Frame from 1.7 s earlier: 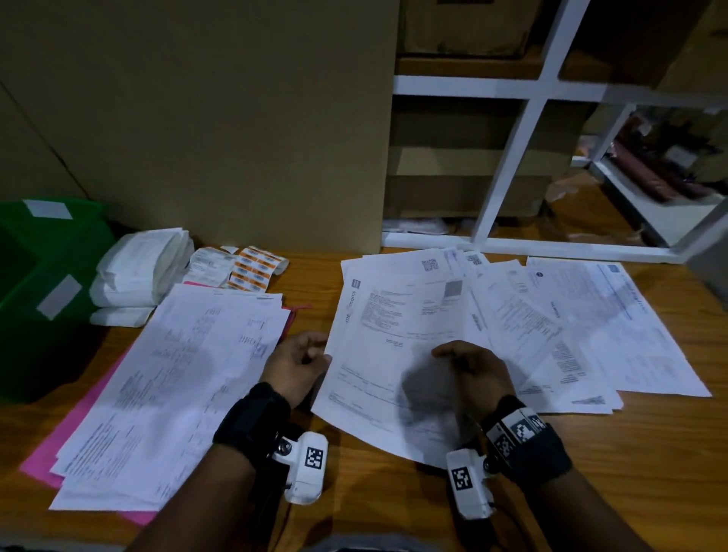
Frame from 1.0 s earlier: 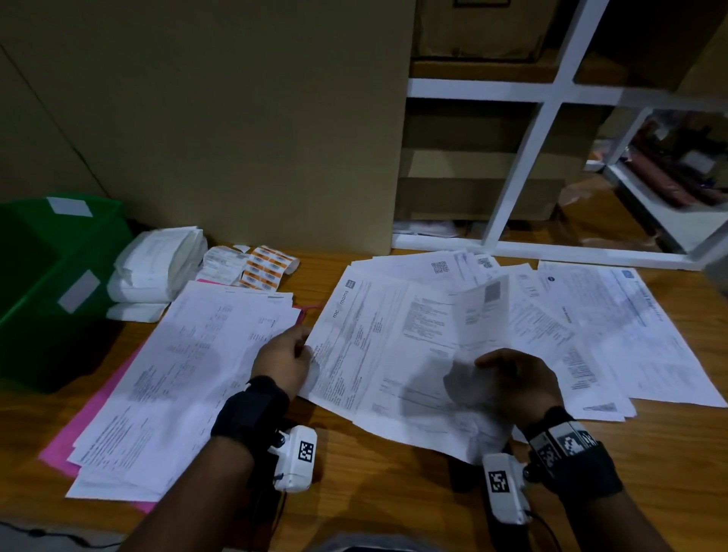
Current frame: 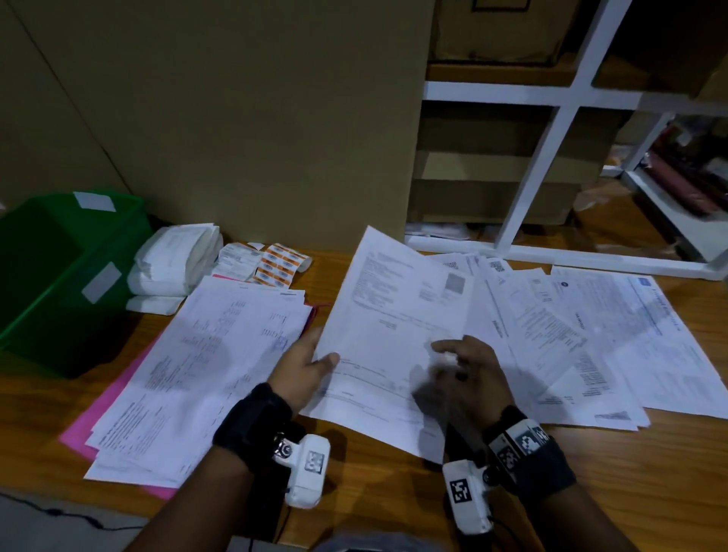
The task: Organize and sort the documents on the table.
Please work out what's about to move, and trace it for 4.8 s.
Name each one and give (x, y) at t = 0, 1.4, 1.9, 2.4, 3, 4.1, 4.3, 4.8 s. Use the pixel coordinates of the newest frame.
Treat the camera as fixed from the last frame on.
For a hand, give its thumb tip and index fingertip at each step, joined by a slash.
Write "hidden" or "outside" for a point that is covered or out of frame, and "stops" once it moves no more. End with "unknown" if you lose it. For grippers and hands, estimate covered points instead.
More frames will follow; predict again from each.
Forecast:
invoice sheets with QR code: (392, 341) (206, 376) stops
faint sheet with QR code and barcode: (475, 302) (475, 302) (475, 302) (436, 332) (443, 340) (439, 400) (420, 378) (409, 391)
left hand: (338, 353)/(344, 326) (331, 358)/(331, 346) (394, 350)/(391, 344) (389, 359)/(386, 348) (398, 381)/(407, 379) (417, 334)/(433, 342) (393, 326)/(406, 330) (367, 348)/(381, 347)
right hand: (433, 373)/(430, 356) (397, 368)/(393, 360) (491, 368)/(494, 366) (488, 379)/(497, 347) (488, 392)/(491, 370) (524, 343)/(504, 343) (527, 348)/(512, 346) (512, 383)/(511, 368)

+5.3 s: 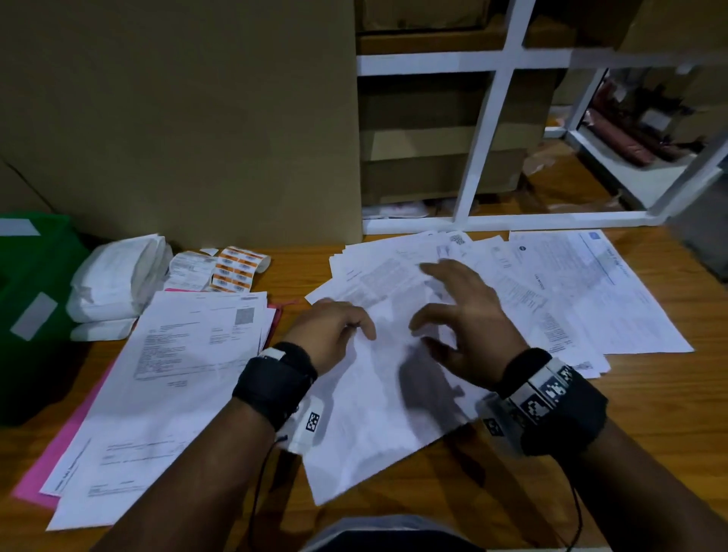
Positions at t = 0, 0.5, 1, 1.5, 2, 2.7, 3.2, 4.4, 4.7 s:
faint sheet with QR code and barcode: (387, 393) (396, 320) (370, 340) (344, 365) (338, 374) (344, 376) (319, 357) (325, 368) (277, 372)
sheet of dense text: (381, 282) (381, 282) (381, 282) (381, 282) (381, 282) (381, 327) (340, 308) hidden hidden
left hand: (347, 325)/(372, 337) (320, 323)/(322, 312) (322, 351)/(335, 339) (288, 375)/(311, 362) (283, 389)/(303, 374) (286, 389)/(307, 375) (269, 375)/(279, 357) (279, 377)/(263, 333) (233, 365)/(207, 320)
right hand: (428, 343)/(418, 333) (464, 332)/(450, 332) (451, 362)/(434, 358) (467, 359)/(473, 344) (463, 349)/(465, 335) (466, 340)/(464, 334) (505, 320)/(476, 310) (364, 375)/(354, 343) (324, 378)/(305, 355)

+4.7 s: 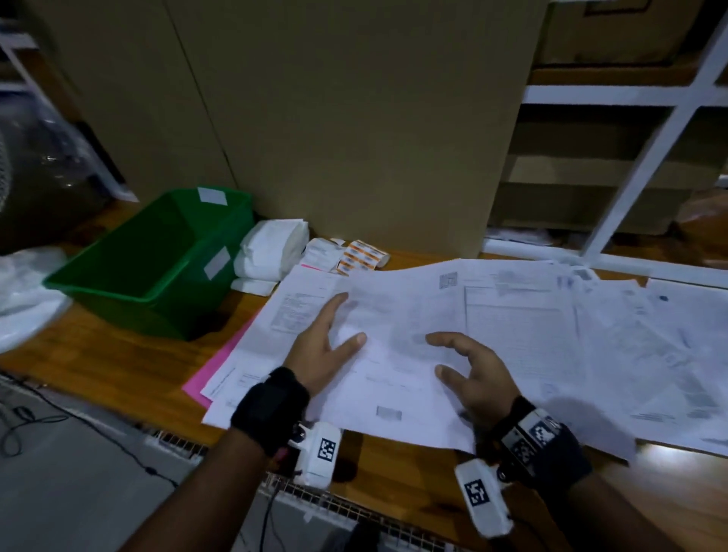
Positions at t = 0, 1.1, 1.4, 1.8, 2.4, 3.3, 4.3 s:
faint sheet with QR code and barcode: (392, 353) (310, 344) stops
sheet with long printed table: (521, 336) (521, 336) (521, 336) (554, 332) (541, 338) (522, 343) (588, 368)
left hand: (366, 334)/(349, 292) (410, 341)/(406, 326) (480, 359)/(474, 347) (489, 355)/(484, 341) (482, 367)/(491, 350) (459, 346)/(467, 355) (451, 354)/(446, 344)
right hand: (440, 368)/(429, 341) (409, 367)/(415, 332) (557, 366)/(562, 356) (575, 385)/(578, 374) (573, 383)/(578, 381) (581, 375)/(581, 354) (666, 418)/(653, 381)

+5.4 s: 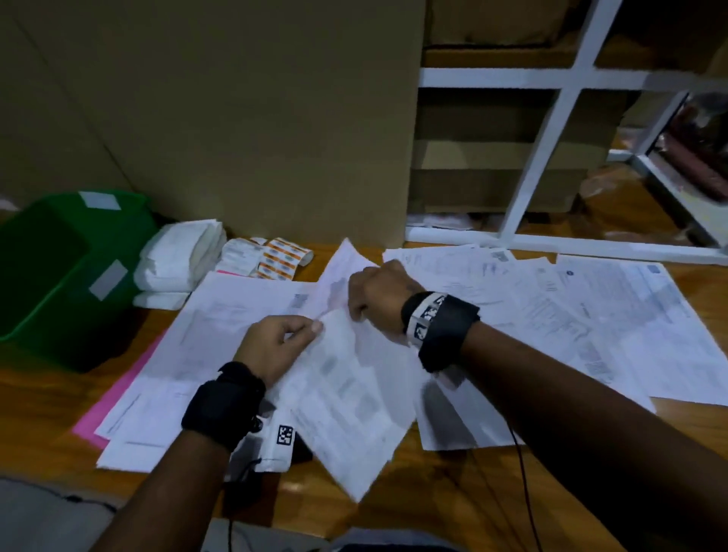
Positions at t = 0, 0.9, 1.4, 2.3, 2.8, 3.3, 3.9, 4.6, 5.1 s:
half-blank sheet with small tables: (341, 398) (404, 306) (463, 347) hidden hidden hidden hidden hidden hidden
document with green sticker: (347, 279) (303, 335) (291, 282) (465, 350) (473, 342) (471, 332) (384, 319) (211, 346) (200, 355)
left hand: (320, 324)/(315, 344) (277, 349)/(288, 341) (247, 314)/(261, 299) (404, 359)/(412, 344) (404, 353)/(403, 335) (409, 344)/(402, 329) (347, 333)/(340, 304) (202, 372)/(216, 354) (209, 352)/(217, 335)
right hand: (375, 309)/(358, 316) (468, 301)/(453, 300) (515, 354)/(502, 349) (529, 352)/(555, 332) (516, 356)/(515, 338) (517, 354)/(513, 352) (417, 334)/(435, 288) (285, 340)/(276, 329) (295, 362)/(299, 350)

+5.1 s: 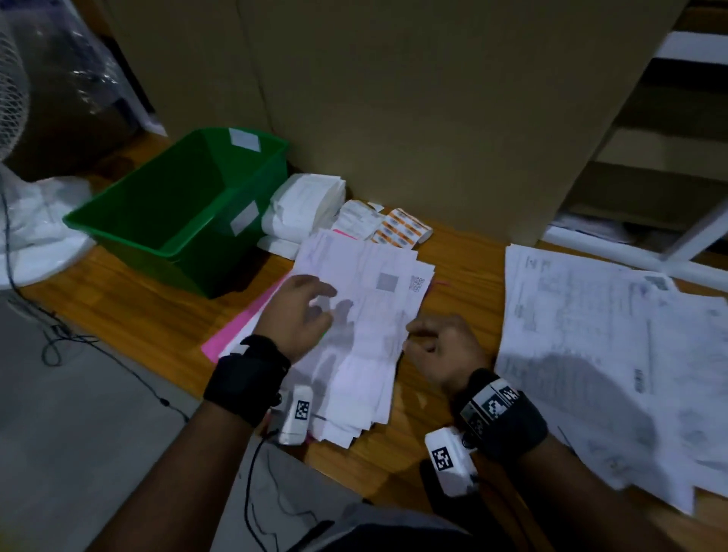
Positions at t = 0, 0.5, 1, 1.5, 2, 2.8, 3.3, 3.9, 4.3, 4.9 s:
document with green sticker: (347, 324) (258, 317) stops
printed form with side barcode: (582, 347) (582, 347) (578, 352) (579, 390) (422, 333) (337, 327) stops
form with stamp and central QR code: hidden hidden hidden (595, 328) (595, 328) (595, 328) (591, 336) (573, 350) (497, 333) (481, 353)
left hand: (325, 313)/(329, 298) (523, 353)/(521, 341) (523, 359)/(528, 349) (490, 373)/(516, 375) (354, 352)/(368, 342) (419, 333)/(418, 321) (537, 346)/(528, 327) (508, 357)/(523, 344) (427, 339)/(455, 338) (423, 350)/(444, 340)
right hand: (400, 343)/(404, 331) (606, 397)/(614, 385) (623, 419)/(621, 402) (628, 399)/(628, 384) (492, 340)/(477, 323) (525, 359)/(520, 348) (637, 395)/(637, 380) (607, 405)/(591, 388) (634, 407)/(647, 388) (647, 427)/(677, 414)

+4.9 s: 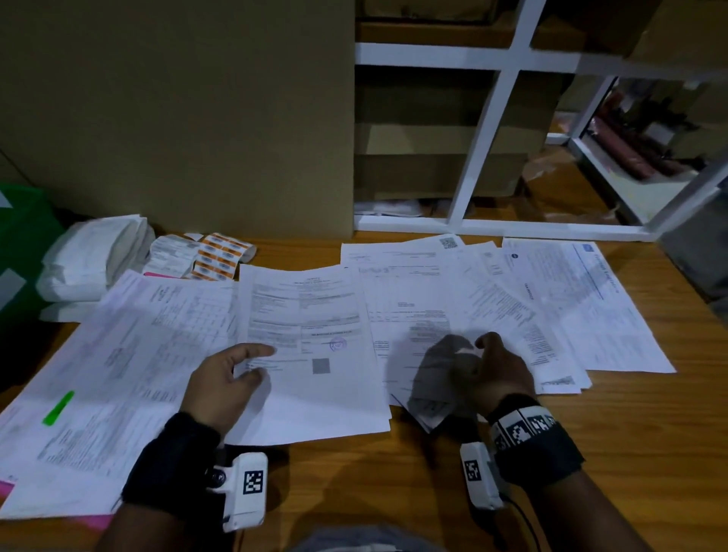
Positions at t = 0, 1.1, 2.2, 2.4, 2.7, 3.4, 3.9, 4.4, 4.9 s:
form with stamp and central QR code: (307, 353) (310, 359) (310, 366) (291, 340) (253, 324) (282, 295) (279, 293) (282, 289) (270, 276)
signed invoice with corner QR code: (415, 330) (420, 343) (442, 370) (385, 438) (335, 398) (313, 393) (295, 398) (294, 398) (299, 391)
lightly printed white sheet: hidden (412, 287) (412, 287) (412, 287) (412, 287) (412, 287) (412, 287) (425, 327) (451, 359)
left hand: (261, 369)/(276, 352) (262, 371)/(277, 356) (258, 397)/(276, 372) (276, 367)/(290, 362) (276, 383)/(280, 373) (247, 369)/(239, 344) (229, 386)/(235, 350) (230, 387)/(249, 368) (227, 387)/(252, 367)
right hand: (457, 364)/(476, 344) (457, 369)/(455, 355) (422, 322)/(403, 313) (332, 328)/(329, 326) (309, 337)/(327, 288) (417, 368)/(421, 346) (435, 397)/(438, 379) (448, 373)/(442, 365) (412, 272)/(394, 276)

